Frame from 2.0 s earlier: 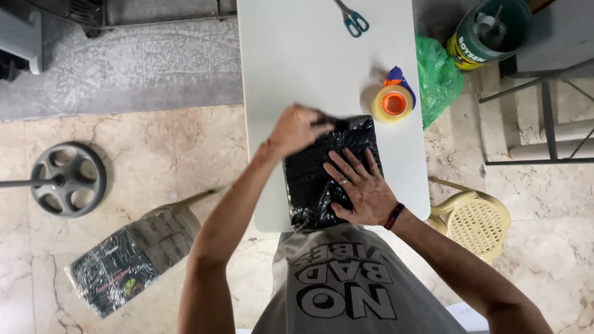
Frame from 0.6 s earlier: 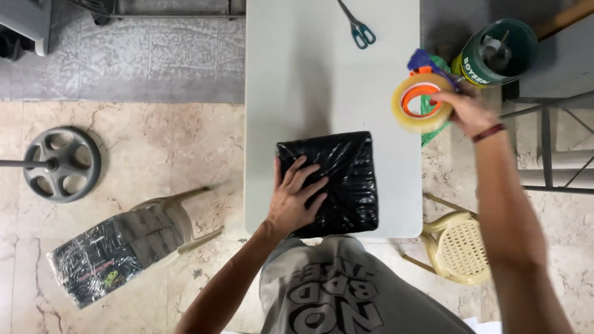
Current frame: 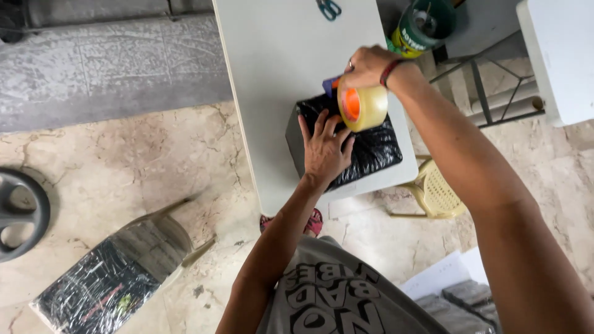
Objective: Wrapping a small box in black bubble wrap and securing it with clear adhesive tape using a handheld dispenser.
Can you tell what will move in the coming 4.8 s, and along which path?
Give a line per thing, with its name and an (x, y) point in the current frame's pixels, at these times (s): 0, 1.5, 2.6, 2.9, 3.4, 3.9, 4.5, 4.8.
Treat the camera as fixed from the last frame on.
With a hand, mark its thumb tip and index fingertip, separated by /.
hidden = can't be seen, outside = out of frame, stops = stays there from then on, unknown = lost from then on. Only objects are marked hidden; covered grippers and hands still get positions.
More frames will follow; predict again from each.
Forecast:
box wrapped in black bubble wrap: (345, 144) (354, 141) (354, 134) (354, 134) (320, 147) (342, 140) (346, 134) (340, 123)
blue and orange tape dispenser with clear tape roll: (357, 100) (417, 246) (478, 220) (490, 188) (462, 136) (478, 160) (457, 210) (436, 234)
left hand: (351, 139)/(350, 130) (362, 147)/(357, 121) (439, 179)/(425, 181) (405, 133)/(405, 131) (333, 91)/(324, 73) (399, 102)/(401, 90) (423, 144)/(421, 119) (405, 165)/(406, 155)
right hand: (343, 83)/(355, 81) (393, 222)/(406, 228) (437, 235)/(457, 209) (443, 213)/(459, 180) (434, 153)/(431, 139) (447, 177)/(449, 154) (431, 209)/(424, 190) (405, 219)/(399, 210)

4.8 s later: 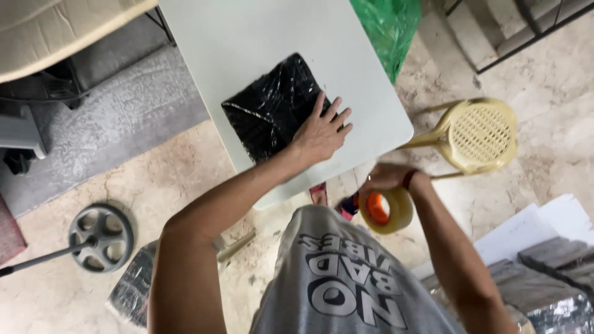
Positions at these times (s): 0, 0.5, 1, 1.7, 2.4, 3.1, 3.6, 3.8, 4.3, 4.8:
box wrapped in black bubble wrap: (277, 109) (280, 117) (280, 117) (277, 120) stops
blue and orange tape dispenser with clear tape roll: (379, 208) (401, 202) (349, 173) (296, 109) (319, 163) (342, 188) (334, 192) stops
left hand: (344, 137)/(351, 125) (350, 185)/(353, 184) (329, 134)/(334, 143) (271, 61)/(270, 51) (311, 86)/(308, 51) (280, 114)/(293, 83) (281, 108)/(294, 93) (284, 109)/(295, 94) (289, 106)/(291, 78) (317, 122)/(316, 88)
right hand: (358, 195)/(363, 184) (405, 215)/(419, 183) (351, 199)/(357, 165) (292, 125)/(296, 99) (308, 174)/(324, 149) (341, 189)/(341, 160) (333, 190)/(337, 164) (325, 196)/(336, 172) (328, 200)/(336, 172) (325, 205)/(338, 177)

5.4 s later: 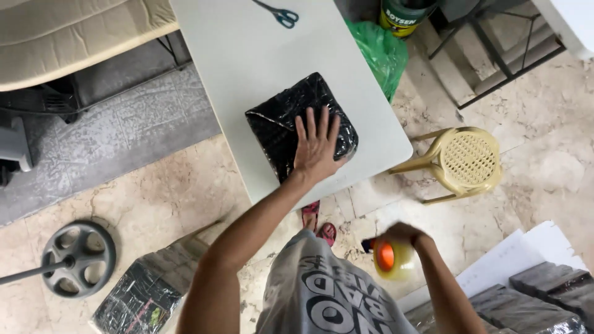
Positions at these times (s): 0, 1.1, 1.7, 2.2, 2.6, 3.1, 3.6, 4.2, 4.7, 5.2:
box wrapped in black bubble wrap: (301, 127) (290, 120) (290, 120) (290, 120) (290, 120) (288, 126) (283, 126) (292, 123) (301, 122) (300, 125)
blue and orange tape dispenser with clear tape roll: (389, 255) (287, 193) (263, 195) (257, 165) (262, 166) (283, 207) (292, 210) (329, 268) (343, 254) (335, 223)
left hand: (347, 159)/(337, 117) (275, 163)/(289, 163) (237, 127)/(242, 124) (244, 95)/(247, 84) (226, 85)/(217, 65) (275, 128)/(283, 104) (274, 149)/(288, 113) (290, 178)/(299, 137) (304, 182)/(309, 148) (317, 200)/(323, 196)
right hand: (372, 246)/(385, 245) (289, 219)/(295, 188) (261, 220)/(268, 189) (251, 183)/(260, 156) (256, 184)/(266, 156) (278, 227)/(288, 199) (287, 228)/(296, 203) (318, 241)/(331, 256) (337, 260)/(360, 242) (334, 245)/(341, 217)

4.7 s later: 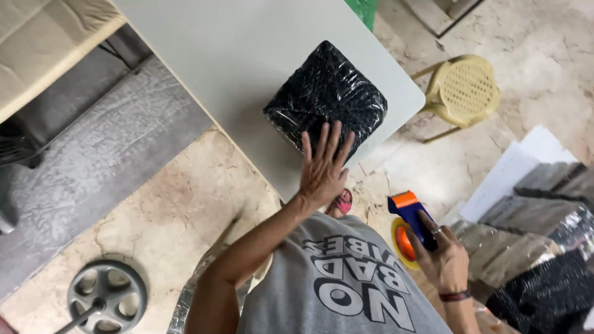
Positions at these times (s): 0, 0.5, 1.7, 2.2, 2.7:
blue and orange tape dispenser with clear tape roll: (410, 227) (409, 204) (338, 155) (378, 199) (416, 233)
left hand: (347, 167)/(350, 132) (385, 187)/(384, 179) (254, 88)/(240, 69) (323, 102)/(311, 68) (357, 165)/(354, 109)
right hand: (409, 236)/(423, 211) (411, 226)/(417, 197) (341, 172)/(336, 146) (380, 221)/(377, 193) (392, 224)/(402, 218)

